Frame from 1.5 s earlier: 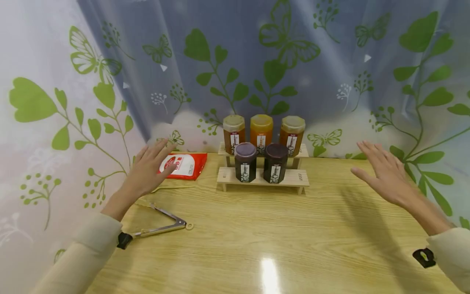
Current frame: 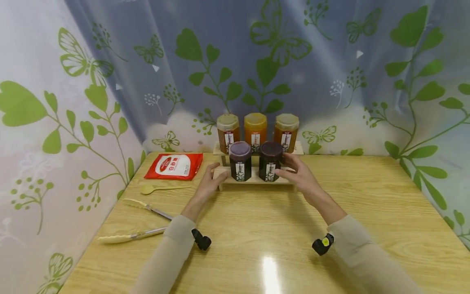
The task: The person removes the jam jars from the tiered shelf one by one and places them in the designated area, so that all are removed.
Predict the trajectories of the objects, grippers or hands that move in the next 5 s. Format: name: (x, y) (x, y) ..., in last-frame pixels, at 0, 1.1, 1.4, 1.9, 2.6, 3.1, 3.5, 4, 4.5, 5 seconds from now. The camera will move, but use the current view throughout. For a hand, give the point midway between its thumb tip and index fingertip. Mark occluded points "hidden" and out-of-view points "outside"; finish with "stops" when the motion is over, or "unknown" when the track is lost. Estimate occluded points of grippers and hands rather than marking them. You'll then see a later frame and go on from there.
dark jam jar with dark purple lid: (270, 162) (271, 161) (271, 161) (273, 163) (298, 168) (320, 166) (343, 171) (367, 168) (378, 169) (377, 169)
right hand: (277, 160) (269, 158) (269, 158) (272, 161) (294, 166) (314, 163) (340, 165) (367, 161) (379, 164) (378, 164)

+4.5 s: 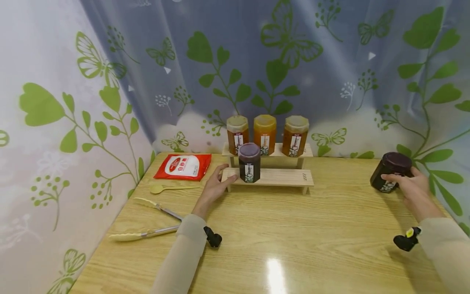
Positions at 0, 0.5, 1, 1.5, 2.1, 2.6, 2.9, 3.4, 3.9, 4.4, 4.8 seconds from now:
right hand: (391, 167) (390, 167) (391, 161) (391, 142) (357, 145) (326, 155) (312, 158) (299, 163) (280, 164) (264, 163) (256, 164)

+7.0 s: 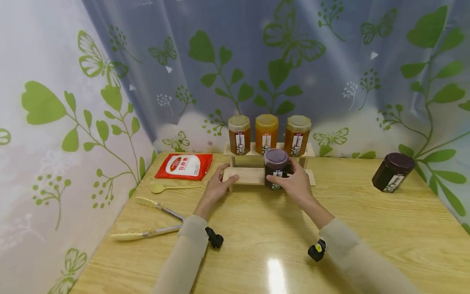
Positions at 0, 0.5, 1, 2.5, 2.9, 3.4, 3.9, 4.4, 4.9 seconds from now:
dark jam jar with light purple lid: (276, 169) (301, 168) (321, 166) (352, 170) (352, 169) (352, 168) stops
right hand: (272, 166) (296, 165) (315, 161) (347, 164) (346, 164) (347, 164) (348, 162) (349, 144) (336, 127)

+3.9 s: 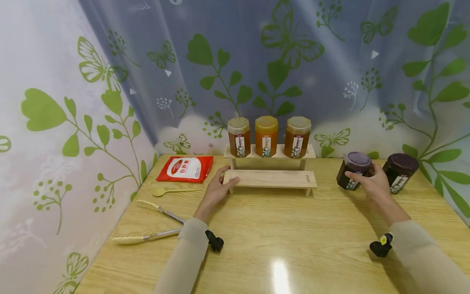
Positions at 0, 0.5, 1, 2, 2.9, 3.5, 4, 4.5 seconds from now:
amber jam jar with pale lid: (297, 137) (297, 137) (297, 137) (297, 138) (302, 143) (310, 150) (324, 164) (346, 180)
right hand: (350, 163) (351, 145) (337, 127) (294, 134) (296, 140) (304, 146) (319, 158) (338, 174)

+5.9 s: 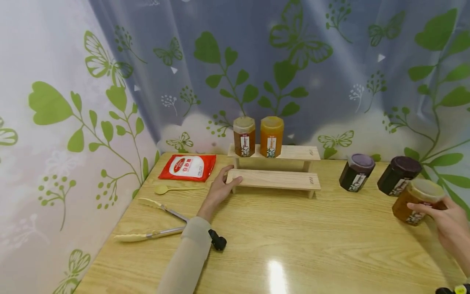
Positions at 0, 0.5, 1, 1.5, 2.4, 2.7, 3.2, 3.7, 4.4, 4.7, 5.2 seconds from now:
right hand: (405, 191) (407, 193) (406, 194) (415, 189) (405, 160) (376, 150) (334, 147) (309, 148) (292, 142) (284, 139) (269, 137)

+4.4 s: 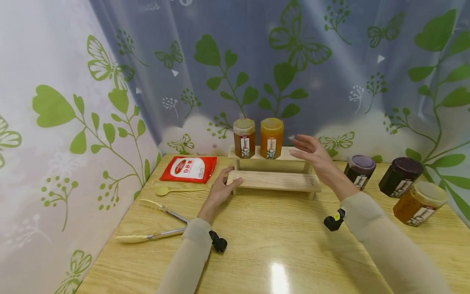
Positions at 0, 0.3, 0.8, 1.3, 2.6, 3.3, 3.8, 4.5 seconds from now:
orange jam jar with yellow lid: (272, 138) (272, 138) (272, 138) (272, 139) (287, 151) (307, 166) (335, 177) (361, 195)
right hand: (292, 143) (284, 140) (269, 138) (268, 137) (282, 148) (302, 163) (327, 172) (353, 186)

